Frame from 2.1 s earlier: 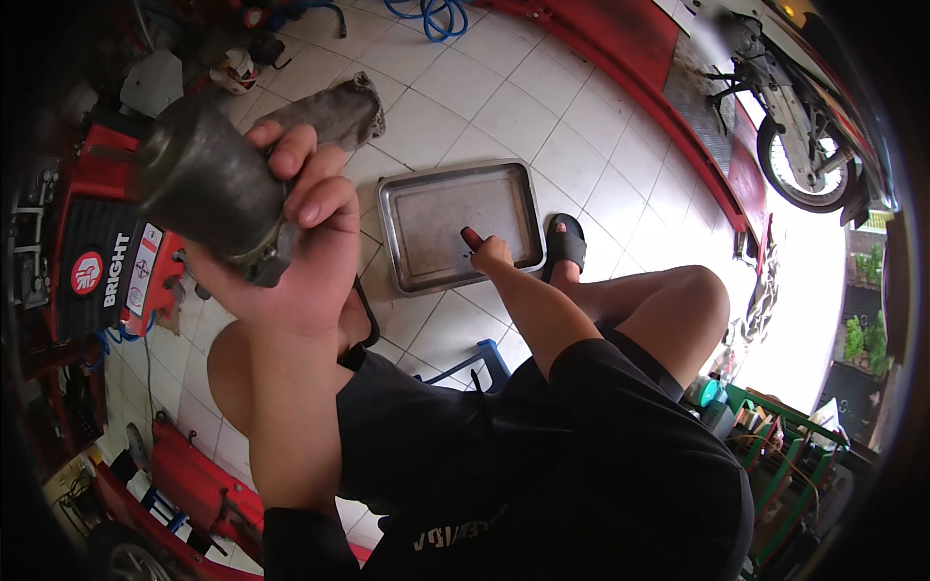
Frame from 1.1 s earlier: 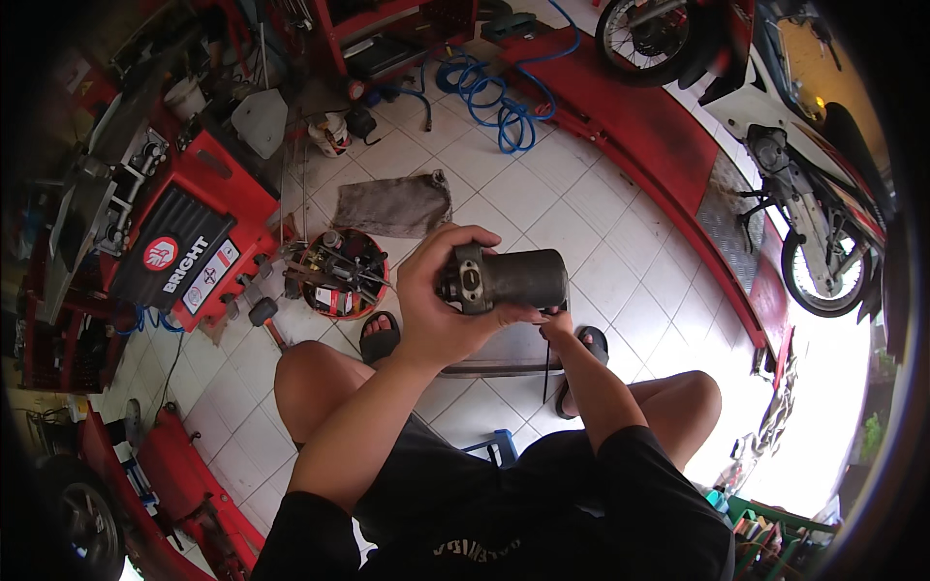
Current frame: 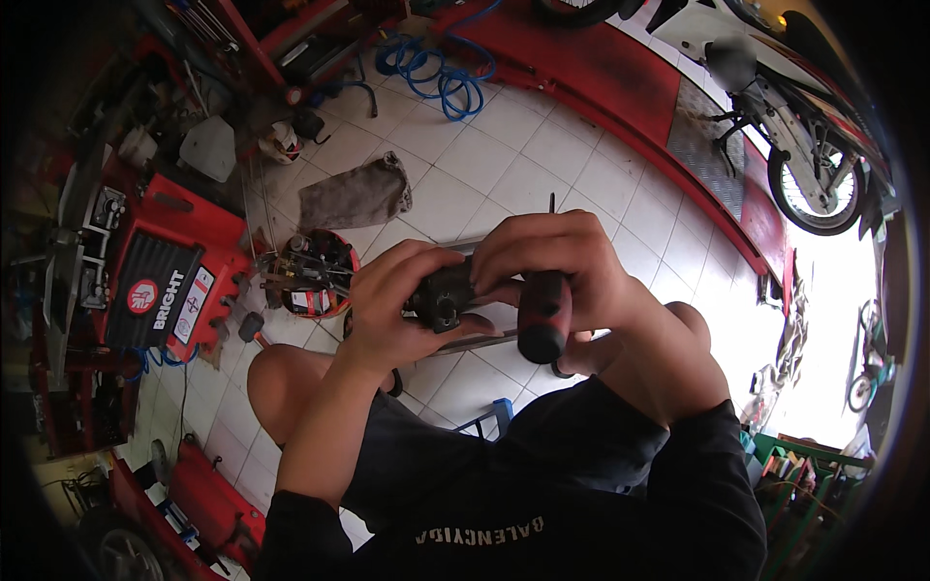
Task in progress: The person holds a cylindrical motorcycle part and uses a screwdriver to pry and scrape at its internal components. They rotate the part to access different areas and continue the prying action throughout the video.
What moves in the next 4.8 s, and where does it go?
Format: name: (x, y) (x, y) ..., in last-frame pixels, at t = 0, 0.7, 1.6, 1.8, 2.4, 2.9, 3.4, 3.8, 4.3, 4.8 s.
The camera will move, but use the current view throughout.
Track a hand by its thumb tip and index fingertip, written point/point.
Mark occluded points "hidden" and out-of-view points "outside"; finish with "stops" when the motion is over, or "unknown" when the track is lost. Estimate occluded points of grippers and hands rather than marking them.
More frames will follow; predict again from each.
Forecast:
dark cylindrical starter motor: (453, 292) (476, 319) (484, 333) (490, 331) (487, 330) (490, 336) (485, 347) (479, 358) (481, 369) (482, 367)
long screwdriver with red and black handle: (546, 290) (549, 291) (549, 291) (558, 285) (556, 286) (557, 282) (547, 308) (541, 318) (539, 321) (551, 322)
left hand: (493, 327)/(454, 258) (492, 377)/(490, 288) (492, 382)/(491, 307) (496, 380)/(497, 299) (486, 376)/(487, 295) (492, 386)/(490, 305) (489, 393)/(488, 318) (481, 403)/(481, 326) (475, 409)/(481, 336) (479, 410)/(486, 334)
right hand: (501, 302)/(492, 278) (533, 325)/(499, 302) (501, 316)/(489, 302) (510, 312)/(501, 296) (515, 313)/(509, 293) (522, 319)/(509, 293) (510, 325)/(502, 299) (507, 340)/(496, 320) (515, 353)/(504, 328) (517, 360)/(499, 329)

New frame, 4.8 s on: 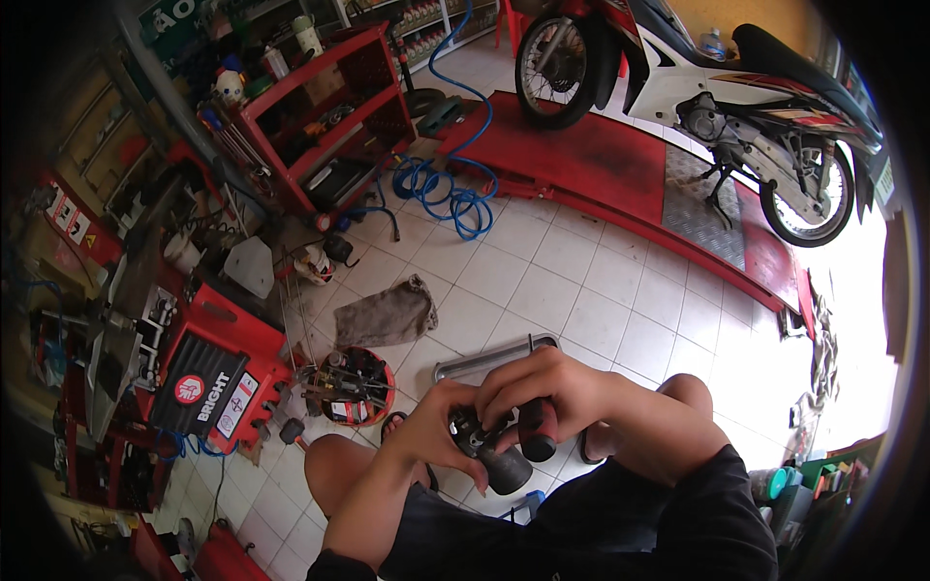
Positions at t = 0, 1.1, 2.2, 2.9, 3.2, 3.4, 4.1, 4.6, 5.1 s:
dark cylindrical starter motor: (491, 453) (484, 462) (496, 455) (496, 454) (486, 438) (470, 425) (476, 432) (490, 429) (492, 428)
long screwdriver with red and black handle: (538, 413) (515, 414) (527, 409) (540, 399) (571, 293) (543, 293) (608, 243) (642, 285) (646, 298)
left hand: (490, 487)/(494, 428) (477, 489)/(487, 423) (488, 488)/(494, 431) (492, 488)/(504, 423) (476, 478)/(496, 398) (456, 463)/(478, 379) (479, 467)/(485, 396) (488, 461)/(493, 388) (492, 458)/(497, 385)
right hand: (515, 444)/(495, 422) (505, 448)/(483, 427) (517, 434)/(499, 416) (519, 434)/(504, 409) (549, 274)/(550, 286) (525, 281)/(528, 289) (597, 263)/(577, 243) (627, 316)/(614, 299) (615, 337)/(614, 315)

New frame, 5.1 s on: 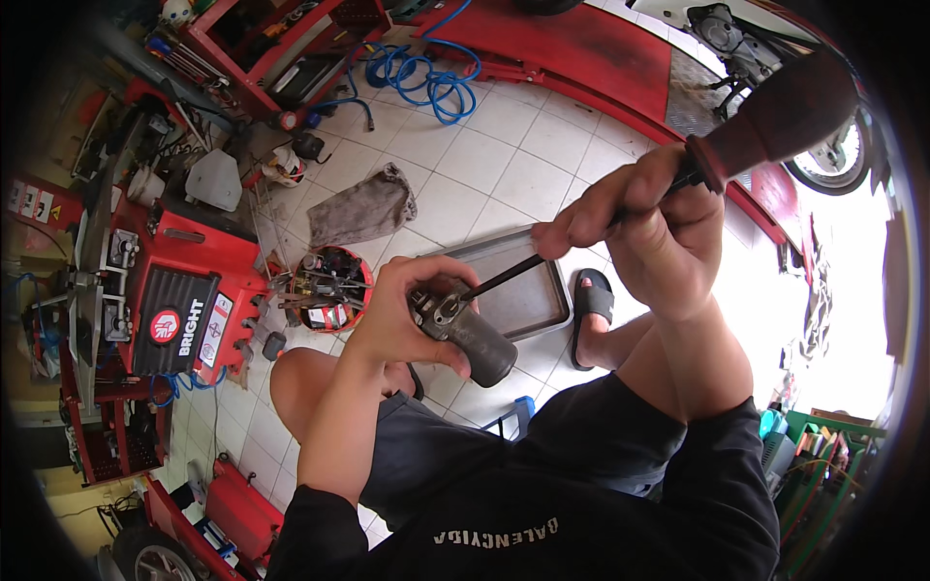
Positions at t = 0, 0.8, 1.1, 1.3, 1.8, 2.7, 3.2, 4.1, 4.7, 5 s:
dark cylindrical starter motor: (468, 336) (477, 328) (481, 331) (482, 334) (487, 339) (492, 346) (517, 365) (510, 358) stops
long screwdriver with red and black handle: (683, 171) (646, 148) (652, 181) (637, 156) (619, 147) (604, 179) (685, 266) (706, 238) stops
left hand: (468, 374)/(473, 282) (475, 362)/(476, 278) (485, 362)/(484, 285) (485, 364)/(485, 288) (489, 369)/(490, 295) (502, 380)/(503, 302) (528, 398)/(529, 325) (512, 396)/(520, 316) stops
right hand: (636, 223)/(635, 191) (546, 216)/(539, 157) (562, 228)/(547, 170) (550, 234)/(519, 167) (548, 229)/(524, 197) (532, 273)/(525, 247) (576, 357)/(495, 241) (773, 182)/(665, 257) (769, 173)/(665, 257) (760, 162)/(658, 255)

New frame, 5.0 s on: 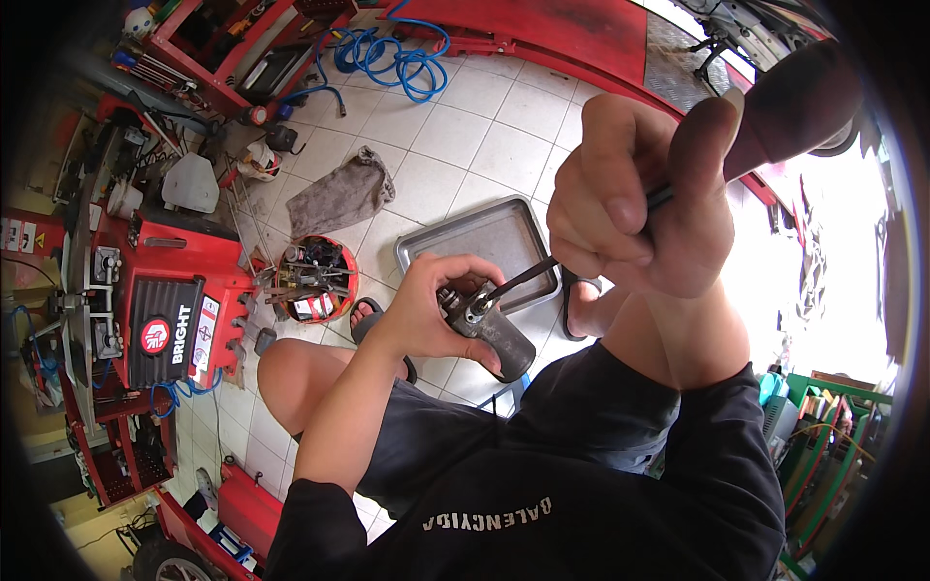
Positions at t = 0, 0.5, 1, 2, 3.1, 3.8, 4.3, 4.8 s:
dark cylindrical starter motor: (491, 333) (496, 362) (474, 419) (463, 419) (486, 371) (492, 376) (394, 303) (284, 248)
long screwdriver with red and black handle: (683, 184) (627, 165) outside hidden (750, 579) outside (770, 133) (469, 270)
left hand: (495, 376)/(500, 288) (490, 395)/(519, 321) (458, 458)/(512, 381) (465, 445)/(501, 375) (509, 382)/(497, 329) (516, 382)/(502, 333) (419, 297)/(390, 249) (240, 234)/(272, 228)
right hand: (743, 100)/(631, 211) (508, 126)/(476, 223) outside/(508, 558) unknown

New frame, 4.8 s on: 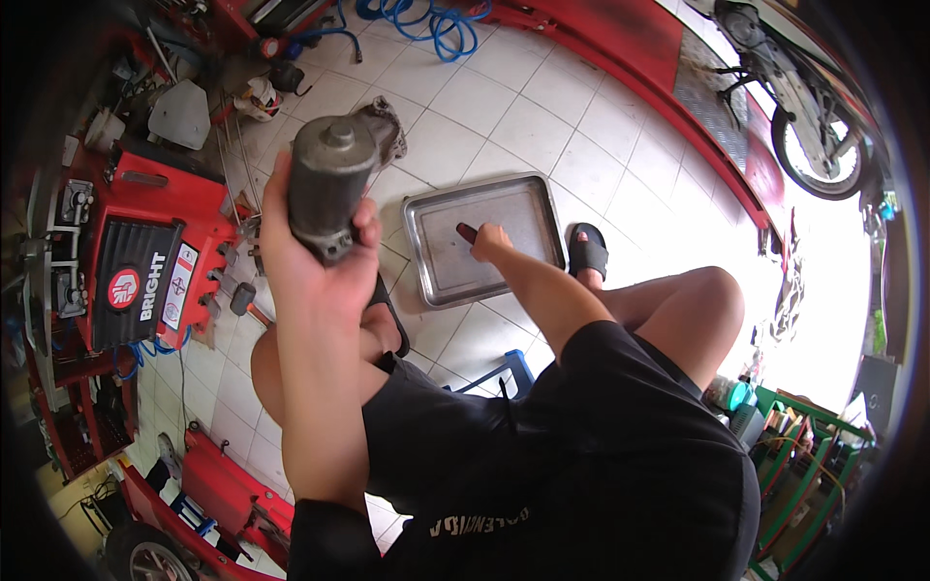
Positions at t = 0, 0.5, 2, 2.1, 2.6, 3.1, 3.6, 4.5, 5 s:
dark cylindrical starter motor: (331, 186) (308, 180) (214, 259) (212, 244) (230, 267) (331, 237) (438, 413) (526, 305) (519, 304)
long screwdriver with red and black handle: (478, 241) (462, 243) (423, 115) (419, 114) (410, 122) (499, 87) (622, 144) (595, 243) (574, 254)
left hand: (272, 159)/(319, 158) (250, 166)/(294, 149) (192, 249)/(233, 230) (186, 238)/(233, 220) (194, 247)/(237, 242) (243, 193)/(341, 168) (283, 331)/(517, 285) (560, 341)/(531, 270) (558, 340)/(526, 276)
right hand: (478, 246)/(481, 239) (458, 248)/(465, 245) (424, 121)/(432, 116) (420, 120)/(429, 116) (410, 130)/(419, 123) (476, 98)/(475, 91) (558, 160)/(548, 135) (558, 286)/(548, 263) (553, 294)/(537, 273)

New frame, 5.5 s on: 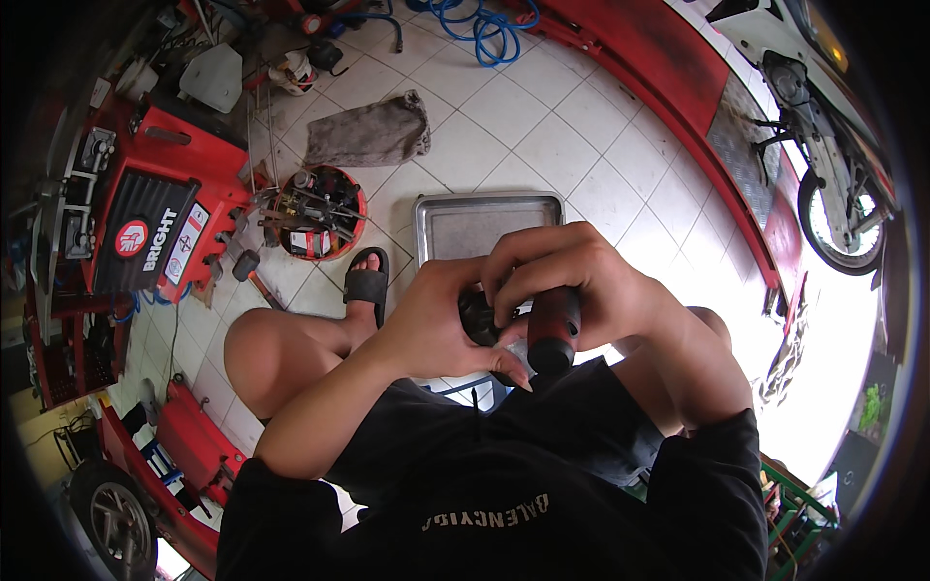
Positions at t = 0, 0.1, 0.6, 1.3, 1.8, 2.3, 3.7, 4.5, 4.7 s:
dark cylindrical starter motor: (488, 328) (489, 329) (495, 328) (495, 329) (488, 328) (495, 332) (491, 358) (457, 324) (453, 323)
long screwdriver with red and black handle: (555, 309) (554, 309) (558, 311) (558, 322) (557, 320) (574, 328) (520, 324) (540, 273) (637, 135)
left hand: (525, 371)/(507, 308) (526, 376)/(507, 312) (527, 346)/(512, 311) (520, 355)/(514, 313) (531, 361)/(505, 307) (533, 377)/(515, 314) (491, 365)/(495, 303) (466, 320)/(454, 249) (462, 341)/(461, 257)
right hand: (516, 345)/(509, 315) (521, 344)/(511, 317) (533, 340)/(528, 316) (536, 343)/(524, 319) (517, 348)/(517, 316) (527, 357)/(524, 324) (502, 367)/(489, 339) (518, 299)/(509, 252) (597, 137)/(599, 110)

